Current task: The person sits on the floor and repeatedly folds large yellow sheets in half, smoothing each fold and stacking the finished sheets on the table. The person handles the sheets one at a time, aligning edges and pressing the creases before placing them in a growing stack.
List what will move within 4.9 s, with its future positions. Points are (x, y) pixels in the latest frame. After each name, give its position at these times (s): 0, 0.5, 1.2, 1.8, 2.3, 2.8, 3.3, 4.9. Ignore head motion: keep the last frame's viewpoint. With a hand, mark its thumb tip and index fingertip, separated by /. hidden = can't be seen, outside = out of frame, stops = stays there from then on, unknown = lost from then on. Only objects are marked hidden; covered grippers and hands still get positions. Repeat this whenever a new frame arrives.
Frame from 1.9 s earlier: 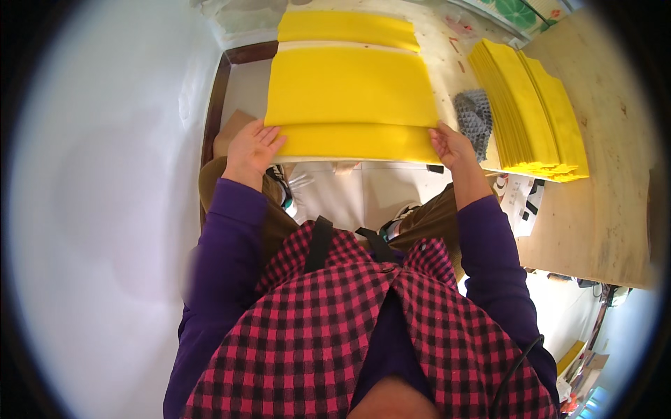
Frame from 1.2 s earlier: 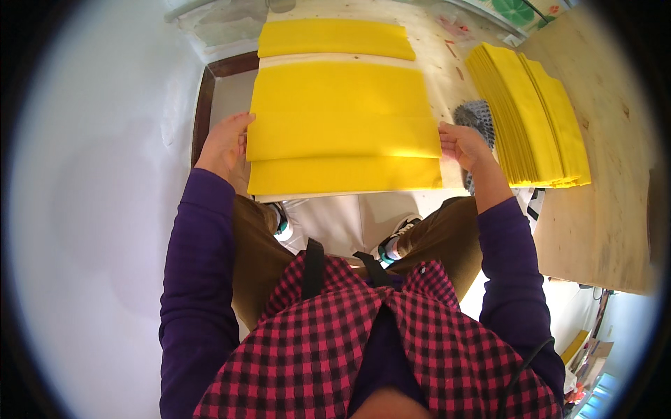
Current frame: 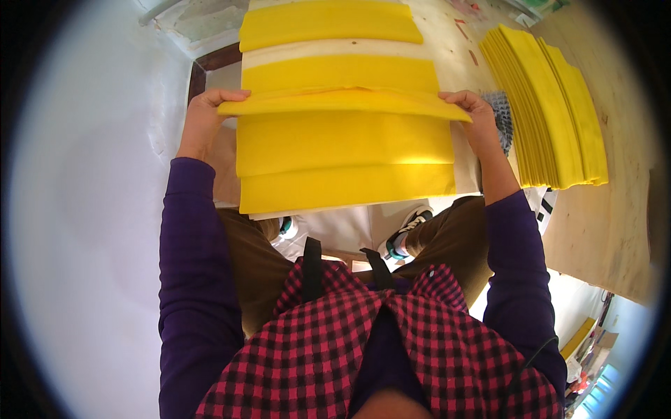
left hand: (239, 101)/(241, 95) (241, 118)/(246, 113) (245, 116)/(249, 109) (230, 117)/(250, 90) (257, 118)/(260, 91) (272, 115)/(282, 91) (274, 121)/(287, 99) (290, 115)/(300, 86)
right hand: (447, 104)/(446, 101) (453, 109)/(446, 101) (440, 94)/(438, 86) (441, 95)/(440, 86) (442, 95)/(441, 86) (442, 94)/(440, 85) (447, 80)/(445, 75) (380, 108)/(398, 79)

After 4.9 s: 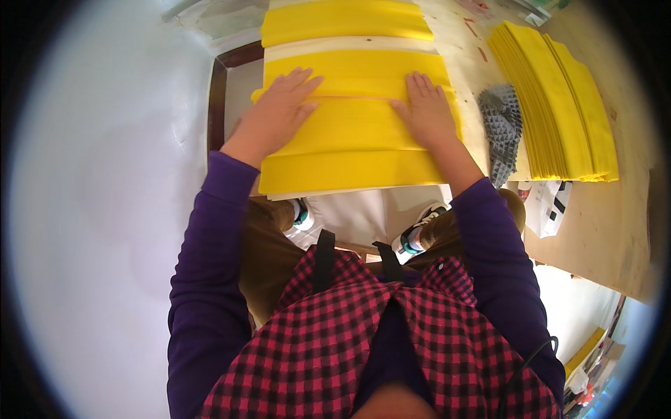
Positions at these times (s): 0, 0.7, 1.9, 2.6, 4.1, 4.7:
folded bundle of yellow sheets: (356, 113) (359, 113) (358, 114) hidden (360, 111) (366, 20)
left hand: (309, 104)/(318, 77) (337, 100)/(310, 77) (305, 98)/(277, 80) unknown

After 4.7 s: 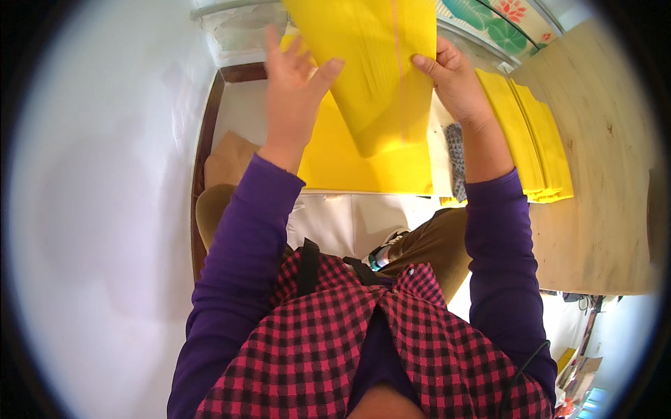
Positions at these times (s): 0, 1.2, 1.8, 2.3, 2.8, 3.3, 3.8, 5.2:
folded bundle of yellow sheets: (377, 58) (421, 67) (424, 64) (400, 50) (343, 95) (338, 88) (341, 36) (362, 70)
left hand: (339, 61)/(292, 33) (397, 70)/(394, 64) (393, 85)/(392, 79) (385, 76)/(386, 65) (296, 82)/(300, 75) (260, 83)/(265, 74) (259, 34)/(259, 28) (275, 122)/(277, 111)
right hand: (412, 55)/(405, 47) (415, 95)/(408, 87) (410, 107)/(404, 102) (415, 119)/(410, 113) (403, 141)/(402, 133) (413, 107)/(410, 104) (415, 40)/(412, 40) (427, 145)/(428, 134)

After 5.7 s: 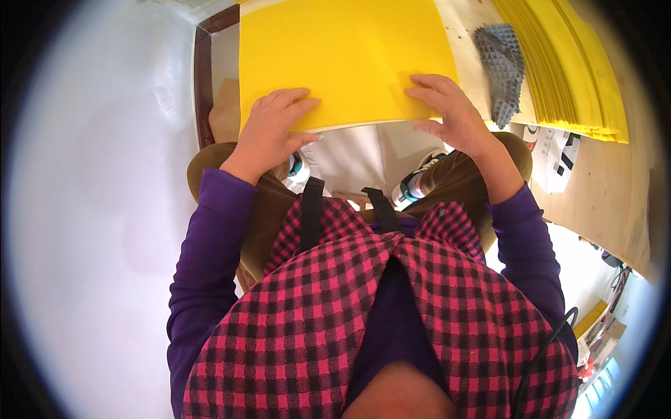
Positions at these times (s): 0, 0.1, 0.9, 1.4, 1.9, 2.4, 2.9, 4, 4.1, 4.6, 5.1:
flat stack of yellow sheets: (344, 58) (344, 56) (346, 41) (344, 33) (345, 37) (347, 37) (345, 33) stops
left hand: (310, 134)/(316, 101) (309, 132)/(315, 101) (307, 100)/(306, 90) (305, 96)/(301, 83) (260, 109)/(263, 98) (255, 112)/(259, 92) (260, 98)/(256, 81) (252, 88)/(258, 70) (247, 89)/(252, 71) (233, 87)/(238, 75) (239, 88)/(244, 77)
right hand: (419, 123)/(412, 90) (421, 121)/(416, 90) (459, 95)/(457, 87) (453, 75)/(455, 77) (458, 89)/(457, 86) (460, 88)/(459, 83) (459, 81)/(457, 79) (463, 64)/(460, 63) (463, 65)/(460, 63) (467, 61)/(463, 57) (462, 67)/(458, 68)

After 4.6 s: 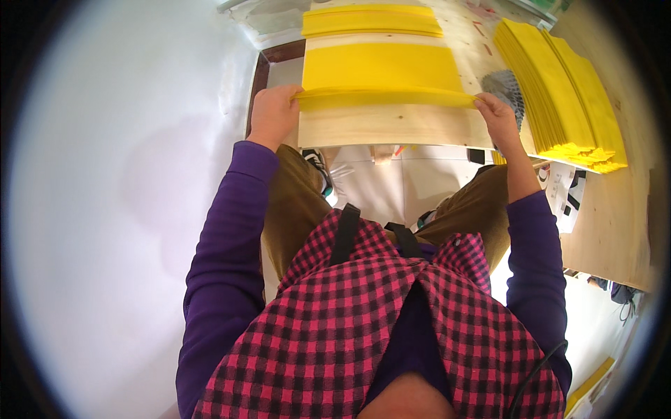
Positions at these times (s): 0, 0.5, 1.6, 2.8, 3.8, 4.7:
flat stack of yellow sheets: (382, 73) (381, 78) (382, 80) (384, 95) stops
left hand: (294, 100)/(299, 91) (297, 104)/(302, 97) (308, 89)/(308, 82) (321, 93)/(323, 87) stops
right hand: (475, 101)/(473, 99) (472, 108)/(470, 110) (473, 106)/(469, 110) (437, 92)/(440, 89) (446, 86)/(448, 81) (446, 90)/(447, 86)

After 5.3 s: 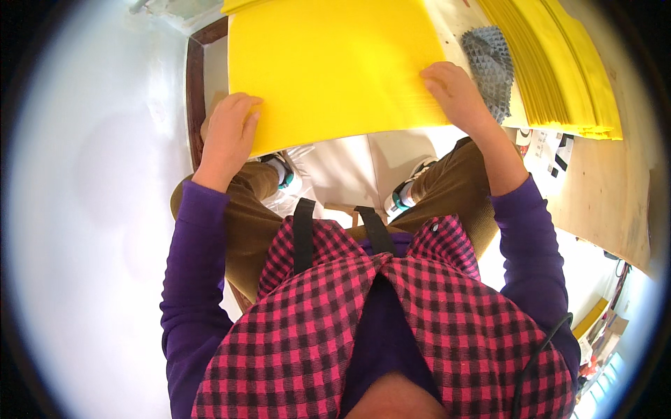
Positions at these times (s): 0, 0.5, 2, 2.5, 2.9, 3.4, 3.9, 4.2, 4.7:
left hand: (254, 110)/(256, 98) (253, 116)/(252, 100) (272, 149)/(277, 136) (265, 124)/(263, 115) (253, 111)/(250, 98) (258, 88)/(255, 76) (253, 101)/(254, 86) (253, 89)/(253, 76) (259, 110)/(258, 96)
right hand: (426, 76)/(426, 69) (427, 79)/(427, 65) (420, 119)/(418, 109) (437, 101)/(436, 93) (425, 88)/(424, 80) (415, 71)/(417, 60) (419, 78)/(421, 64) (416, 73)/(418, 60) (421, 100)/(423, 87)

